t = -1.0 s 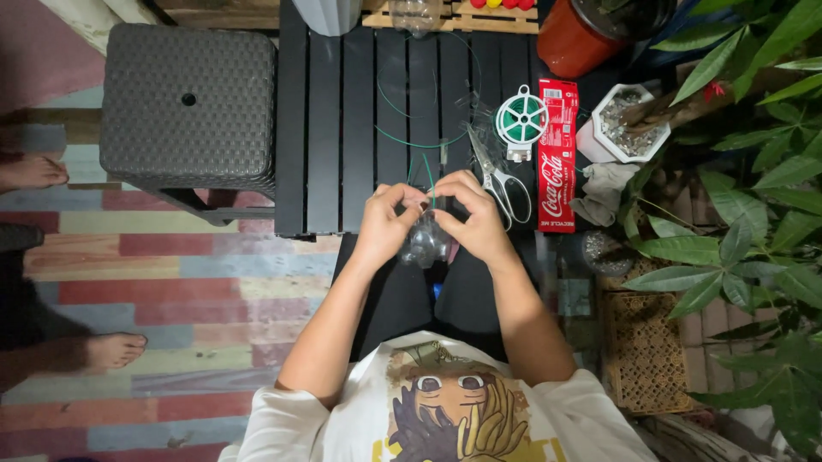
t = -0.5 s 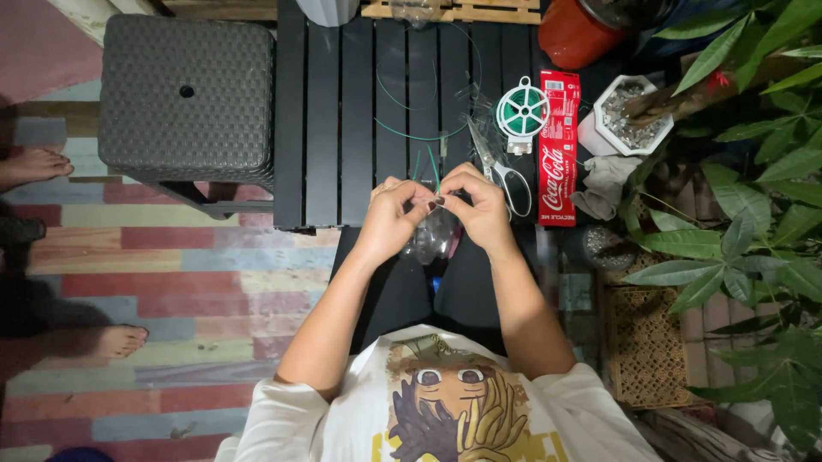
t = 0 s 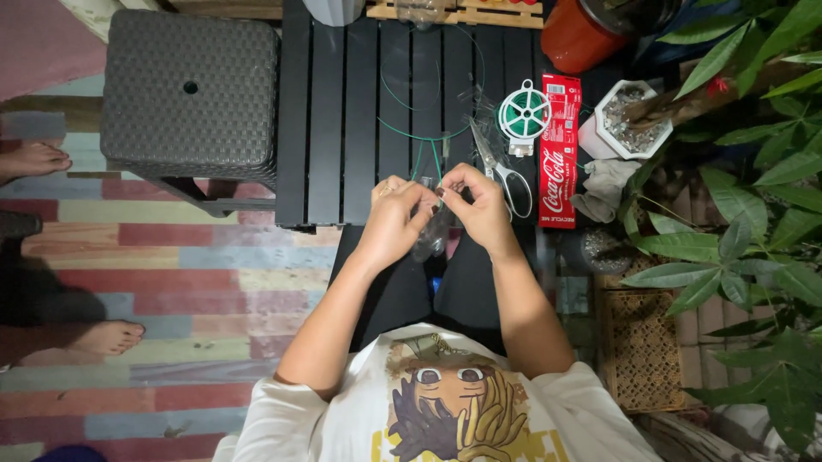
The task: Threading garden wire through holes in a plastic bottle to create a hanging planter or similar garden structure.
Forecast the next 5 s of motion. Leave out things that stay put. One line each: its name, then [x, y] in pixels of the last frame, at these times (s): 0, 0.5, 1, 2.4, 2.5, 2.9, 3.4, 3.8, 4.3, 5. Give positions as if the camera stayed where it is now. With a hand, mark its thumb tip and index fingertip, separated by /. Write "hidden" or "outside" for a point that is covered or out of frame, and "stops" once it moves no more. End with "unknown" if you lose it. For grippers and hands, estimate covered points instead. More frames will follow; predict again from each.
length of green garden wire: [435, 159] [432, 161] [430, 159] [428, 159] [428, 160] [423, 164] [428, 163] [434, 160] [414, 161] [418, 160]

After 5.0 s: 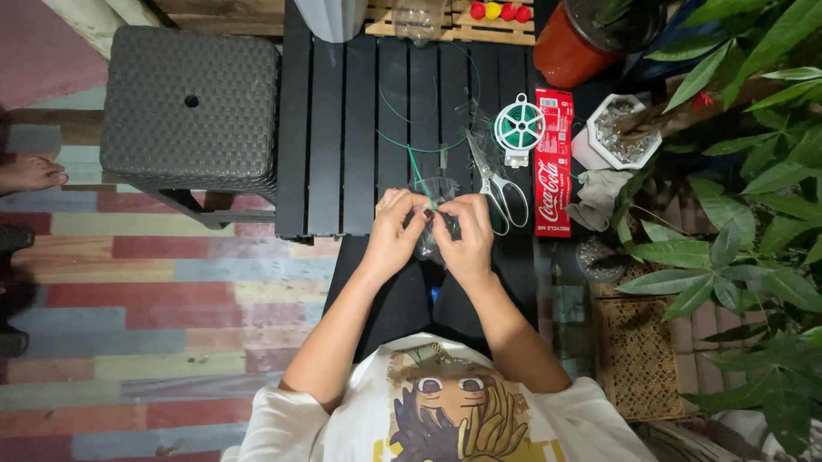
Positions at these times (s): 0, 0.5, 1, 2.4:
clear cut plastic bottle: [435, 223] [433, 225] [434, 224] [437, 250]
length of green garden wire: [417, 171] [423, 171] [421, 168] [438, 170]
left hand: [425, 212]/[430, 208] [427, 212]/[432, 207] [429, 214]/[430, 209] [432, 229]/[432, 227]

